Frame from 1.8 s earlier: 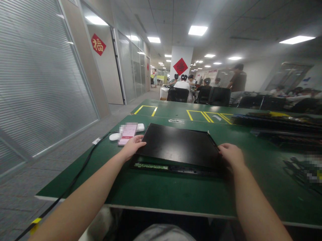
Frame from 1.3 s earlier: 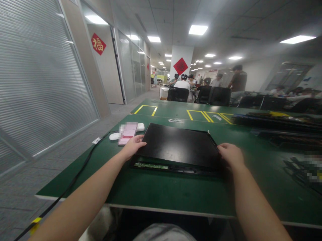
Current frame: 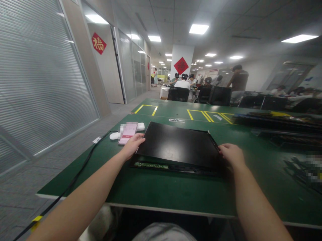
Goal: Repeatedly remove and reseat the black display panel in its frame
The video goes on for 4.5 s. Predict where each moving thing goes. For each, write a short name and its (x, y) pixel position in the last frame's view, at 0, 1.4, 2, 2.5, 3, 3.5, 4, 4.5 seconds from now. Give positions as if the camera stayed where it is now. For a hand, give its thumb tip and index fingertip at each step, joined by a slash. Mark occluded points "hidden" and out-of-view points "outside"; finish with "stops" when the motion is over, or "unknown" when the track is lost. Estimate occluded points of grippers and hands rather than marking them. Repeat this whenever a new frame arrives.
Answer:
left hand: (147, 139)/(146, 136) (146, 146)/(146, 144) (145, 146)/(145, 144) (148, 150)/(149, 142) (145, 162)/(151, 149) (146, 161)/(153, 153) (149, 156)/(152, 149) (143, 146)/(149, 145)
right hand: (220, 148)/(218, 149) (220, 147)/(219, 148) (221, 148)/(219, 149) (221, 148)/(218, 149) (220, 148)/(218, 149) (220, 148)/(218, 149) (220, 148)/(217, 148) (209, 151)/(205, 145)

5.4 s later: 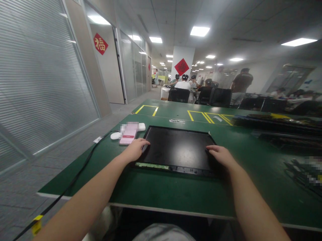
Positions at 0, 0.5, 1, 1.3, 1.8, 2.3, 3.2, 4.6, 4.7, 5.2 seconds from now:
left hand: (141, 147)/(150, 145) (142, 147)/(150, 145) (141, 146)/(149, 144) (140, 147)/(147, 143) (140, 148)/(147, 142) (140, 147)/(148, 143) (147, 137)/(145, 134) (150, 143)/(149, 132) stops
right hand: (210, 151)/(205, 149) (210, 151)/(205, 149) (212, 149)/(207, 148) (219, 149)/(215, 147) (218, 151)/(215, 149) (216, 151)/(213, 149) stops

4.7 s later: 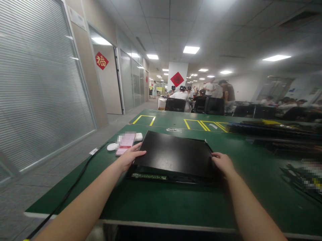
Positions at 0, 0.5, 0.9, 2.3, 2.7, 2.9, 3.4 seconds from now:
black display panel: (175, 154) (175, 154) (175, 153) (177, 149) (179, 143) (183, 146) (218, 138)
left hand: (147, 153)/(146, 142) (147, 153)/(146, 142) (148, 151)/(148, 141) (148, 149)/(146, 136) (138, 144)/(141, 134) (141, 142)/(145, 139) (152, 162)/(151, 154)

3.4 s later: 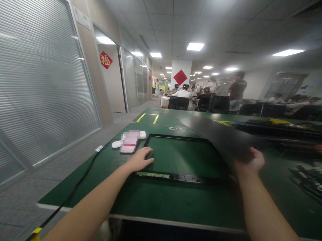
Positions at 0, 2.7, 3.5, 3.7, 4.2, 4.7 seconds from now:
black display panel: (223, 137) hidden (193, 144) (189, 145) (177, 144) (173, 145)
left hand: (155, 160)/(155, 151) (141, 157)/(151, 150) (142, 139)/(147, 141) (145, 143)/(147, 141) (139, 139)/(141, 134) (139, 140)/(141, 136)

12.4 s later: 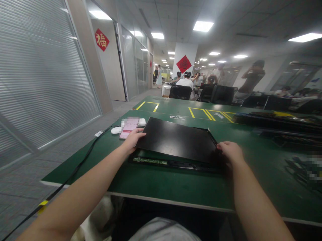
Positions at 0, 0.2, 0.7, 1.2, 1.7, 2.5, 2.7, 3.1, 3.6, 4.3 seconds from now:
left hand: (147, 134)/(146, 130) (147, 135)/(146, 130) (147, 135)/(147, 129) (147, 135)/(147, 130) (148, 136)/(147, 131) (146, 142)/(145, 139) (146, 143)/(145, 139) (147, 144)/(145, 140) (147, 144)/(145, 141) (147, 156)/(153, 143)
right hand: (219, 145)/(217, 147) (220, 145)/(218, 147) (219, 146)/(218, 148) (220, 146)/(218, 148) (220, 145)/(218, 147) (221, 145)/(218, 146) (221, 145)/(218, 146) (221, 145)/(218, 146) (221, 145)/(218, 146) (214, 143)/(210, 141)

